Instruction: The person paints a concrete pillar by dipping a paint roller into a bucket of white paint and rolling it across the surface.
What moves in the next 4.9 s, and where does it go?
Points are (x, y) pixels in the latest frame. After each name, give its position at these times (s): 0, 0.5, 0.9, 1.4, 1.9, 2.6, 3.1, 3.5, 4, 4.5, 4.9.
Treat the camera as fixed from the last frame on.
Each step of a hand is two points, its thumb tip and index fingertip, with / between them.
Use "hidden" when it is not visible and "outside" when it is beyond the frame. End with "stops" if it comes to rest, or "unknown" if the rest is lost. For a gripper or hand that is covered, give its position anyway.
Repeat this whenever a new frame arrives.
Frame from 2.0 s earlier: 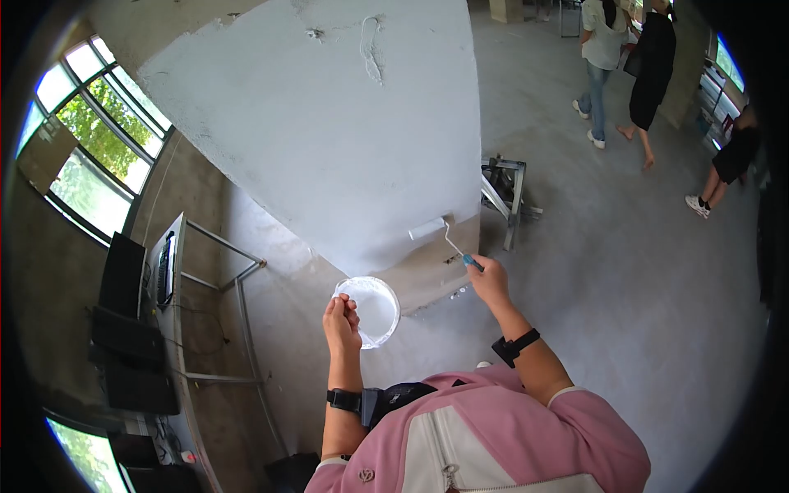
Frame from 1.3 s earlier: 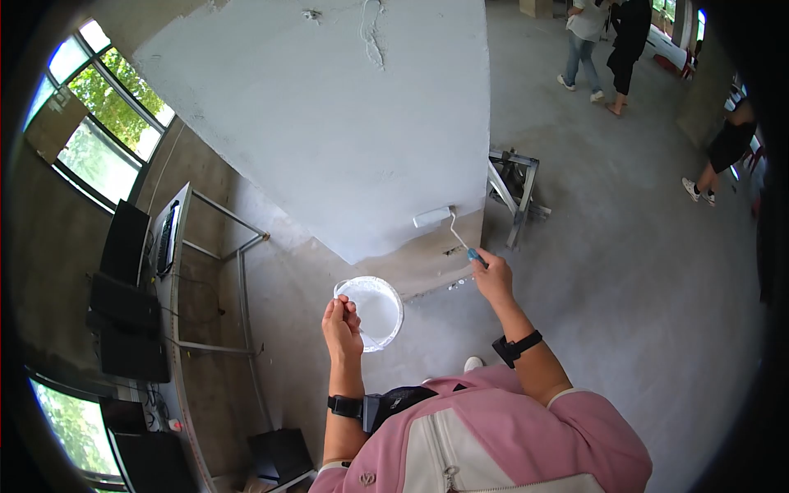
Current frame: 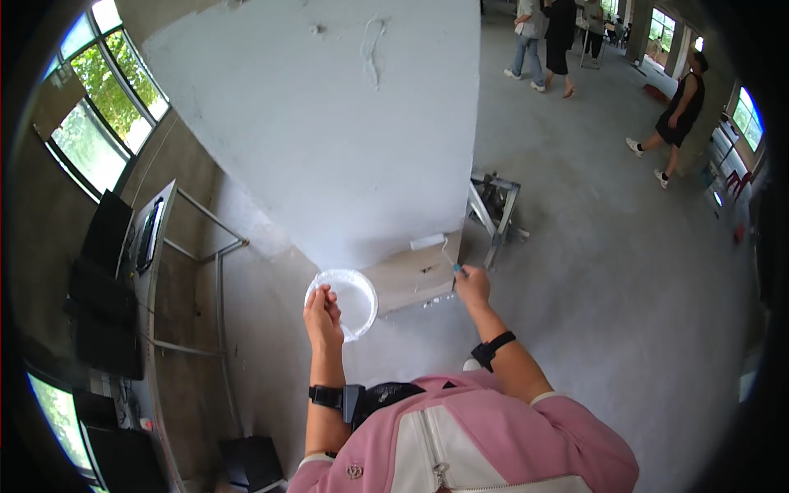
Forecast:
white paint bucket: (348, 304) (380, 301) (379, 306) (374, 313) (374, 311) (367, 322) (367, 321) (369, 320) (371, 319) (376, 319) (378, 316)
paint roller with blue handle: (444, 250) (447, 241) (444, 243) (444, 245) (443, 247) (448, 239) (452, 235) (447, 244) (449, 241) (473, 232) (473, 235)
left hand: (320, 291)/(327, 291) (348, 284)/(354, 282) (351, 286)/(355, 283) (347, 293)/(350, 293) (347, 295)/(351, 295) (339, 306)/(342, 306) (340, 304)/(342, 302) (343, 304)/(346, 302) (346, 299)/(349, 299) stops
right hand: (457, 271)/(459, 272) (461, 275)/(457, 270) (456, 273)/(455, 271) (455, 274)/(455, 275) (456, 277)/(457, 280) (463, 272)/(464, 278) (466, 270)/(463, 269) (461, 276)/(457, 274) (465, 271)/(462, 268) (488, 263)/(485, 264) (489, 265)/(487, 268)

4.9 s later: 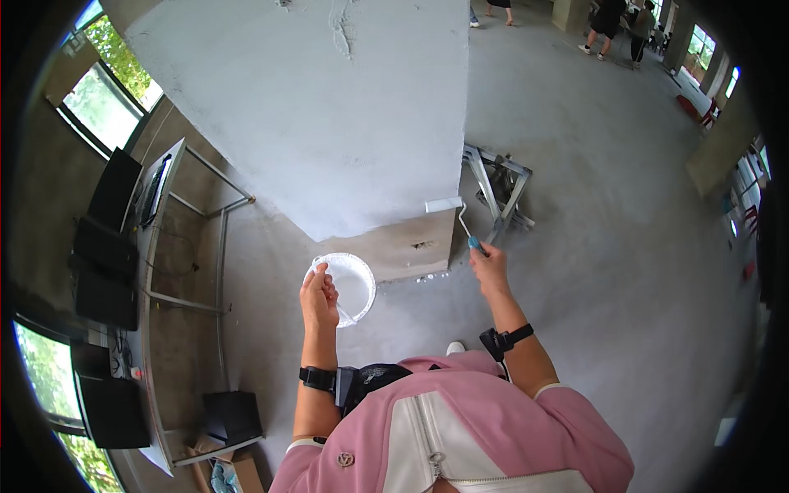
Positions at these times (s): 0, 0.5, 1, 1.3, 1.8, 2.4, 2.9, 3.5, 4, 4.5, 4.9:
white paint bucket: (346, 288) (358, 287) (363, 289) (363, 285) (358, 288) (358, 288) (347, 291) (340, 289) (354, 284) stops
paint roller with blue handle: (460, 217) (459, 223) (474, 191) (481, 148) (474, 182) (469, 161) (452, 131) (453, 218) (453, 230) stops
left hand: (322, 268)/(326, 265) (331, 266)/(336, 265) (338, 265)/(341, 265) (338, 266)/(342, 264) (333, 267)/(337, 266) (333, 267)/(337, 266) (324, 270)/(327, 269) (318, 268)/(323, 268) (333, 265)/(337, 265) stops
right hand: (473, 250)/(470, 254) (469, 251)/(467, 250) (491, 243)/(494, 230) (503, 225)/(506, 204) (481, 244)/(486, 228) (485, 227)/(491, 209) (464, 206)/(463, 198) (459, 263)/(462, 270) stops

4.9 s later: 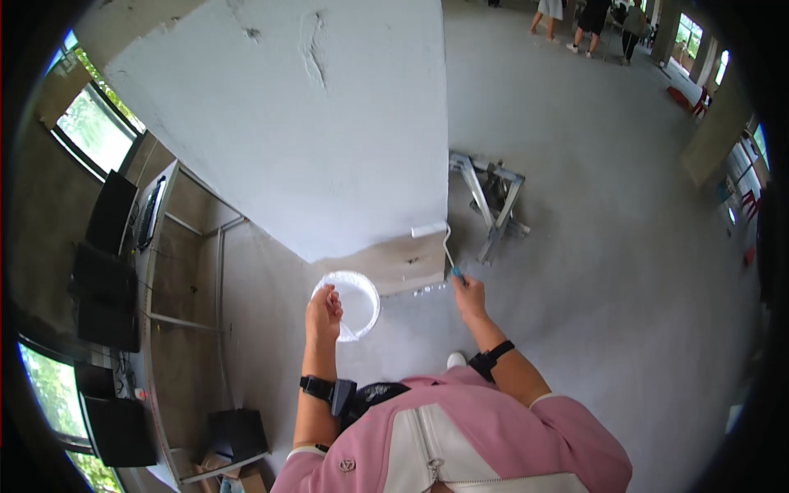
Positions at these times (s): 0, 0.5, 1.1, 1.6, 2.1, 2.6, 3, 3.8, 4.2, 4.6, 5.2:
white paint bucket: (350, 304) (356, 306) (356, 306) (355, 305) (355, 305) (361, 301) (362, 300) (362, 293) (359, 288) (346, 292) (350, 313)
paint roller with blue handle: (445, 243) (443, 248) (445, 245) (446, 246) (387, 301) (383, 308) (388, 309) (396, 301) (410, 261) (430, 250) (433, 246)
left hand: (327, 286)/(332, 288) (328, 288)/(333, 289) (332, 290)/(337, 292) (335, 290)/(343, 290) (343, 293)/(351, 291) (355, 295)/(364, 292) (352, 291)/(363, 289) (346, 277)/(353, 283) (339, 271)/(345, 275) (326, 279)/(332, 283) (323, 308)/(330, 311)
right hand: (454, 277)/(454, 286) (451, 275)/(453, 280) (455, 275)/(455, 280) (459, 273)/(461, 277) (431, 332)/(435, 323) (401, 322)/(410, 323) (409, 322)/(411, 330) (436, 333)/(427, 333) (439, 316)/(437, 302) (440, 290)/(448, 280) (443, 281)/(446, 282)

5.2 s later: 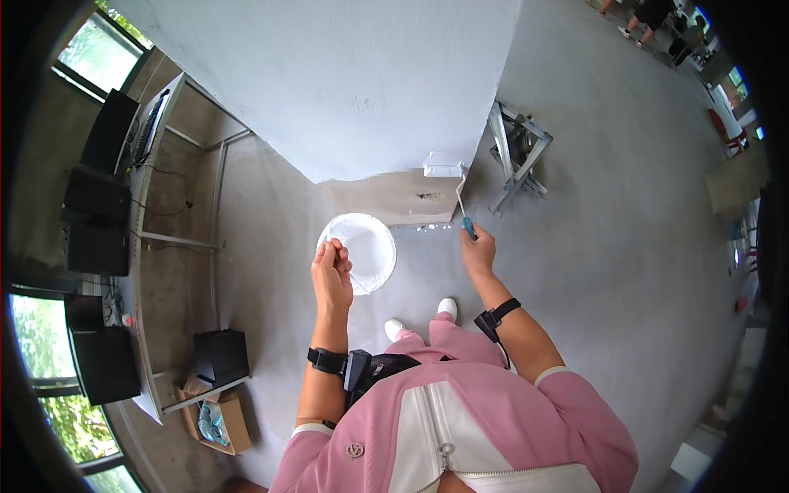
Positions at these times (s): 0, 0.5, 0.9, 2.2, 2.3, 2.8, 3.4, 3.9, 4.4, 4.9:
white paint bucket: (360, 253) (352, 262) (363, 265) (374, 262) (376, 262) (375, 265) (373, 264) (361, 262) (354, 266) (364, 264)
paint roller with blue handle: (459, 190) (457, 194) (465, 188) (470, 202) (471, 199) (478, 186) (468, 188) (447, 191) (458, 185) (482, 159)
left hand: (330, 244)/(338, 248) (331, 250)/(337, 256) (335, 258)/(343, 264) (340, 252)/(349, 257) (341, 252)/(349, 257) (341, 254)/(350, 259) (338, 249)/(347, 254) (330, 250)/(338, 255) (327, 251)/(336, 256) (335, 244)/(343, 250)
right hand: (462, 230)/(465, 231) (461, 225)/(465, 223) (470, 226)/(473, 223) (471, 230)/(474, 229) (472, 229)/(475, 228) (475, 236)/(477, 230) (473, 234)/(470, 230) (450, 226)/(451, 229) (466, 222)/(463, 227) (486, 228)/(490, 210)

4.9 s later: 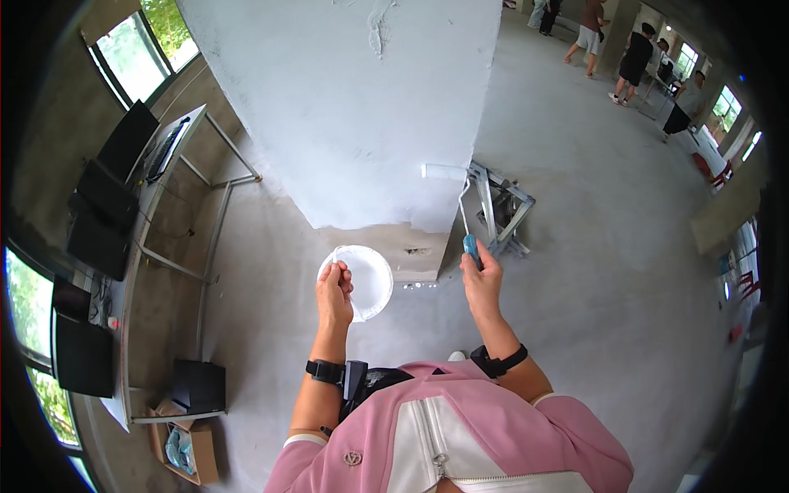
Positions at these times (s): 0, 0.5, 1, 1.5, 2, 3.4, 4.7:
white paint bucket: (360, 282) (357, 283) (358, 285) (356, 283) (355, 281) (332, 294) (345, 285)
paint roller with blue handle: (461, 198) (486, 147) (478, 180) (470, 215) (461, 130) (458, 170) (440, 223)
right hand: (465, 254)/(468, 241) (487, 225)/(500, 203) (473, 243)/(486, 225) (469, 271)/(481, 252) (469, 209)/(480, 185) (447, 231)/(462, 215) (437, 273)/(447, 258)

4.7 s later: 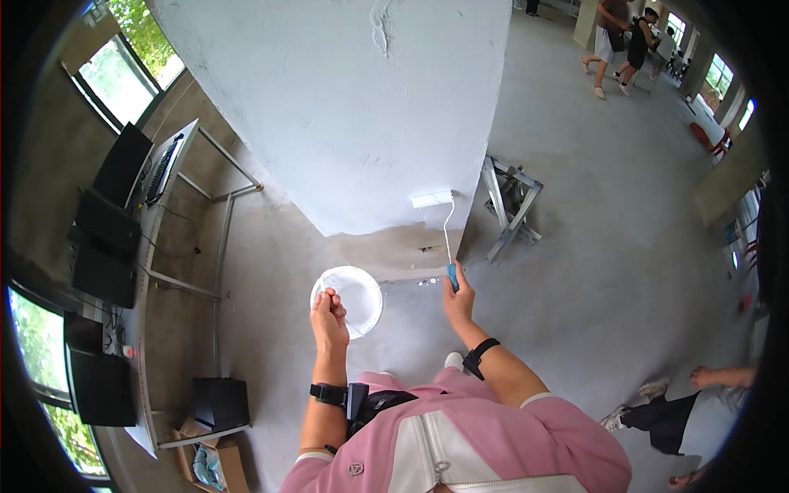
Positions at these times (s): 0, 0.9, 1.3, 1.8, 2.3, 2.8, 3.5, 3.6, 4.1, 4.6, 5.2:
paint roller with blue handle: (445, 224) (462, 136) (438, 214) (433, 238) (435, 173) (434, 205) (436, 241) (435, 233) (456, 230) (452, 246) (480, 156)
left hand: (324, 292)/(330, 294) (335, 274)/(341, 277) (333, 276)/(339, 280) stops
right hand: (447, 278)/(456, 261) (454, 219)/(467, 195) (433, 274)/(443, 257) (432, 287)/(441, 273) (435, 243)/(447, 223) (432, 262)/(443, 246) (438, 286)/(447, 274) (439, 284)/(447, 269) (454, 278)/(462, 265) (453, 289)/(461, 278) (477, 233)/(490, 211)

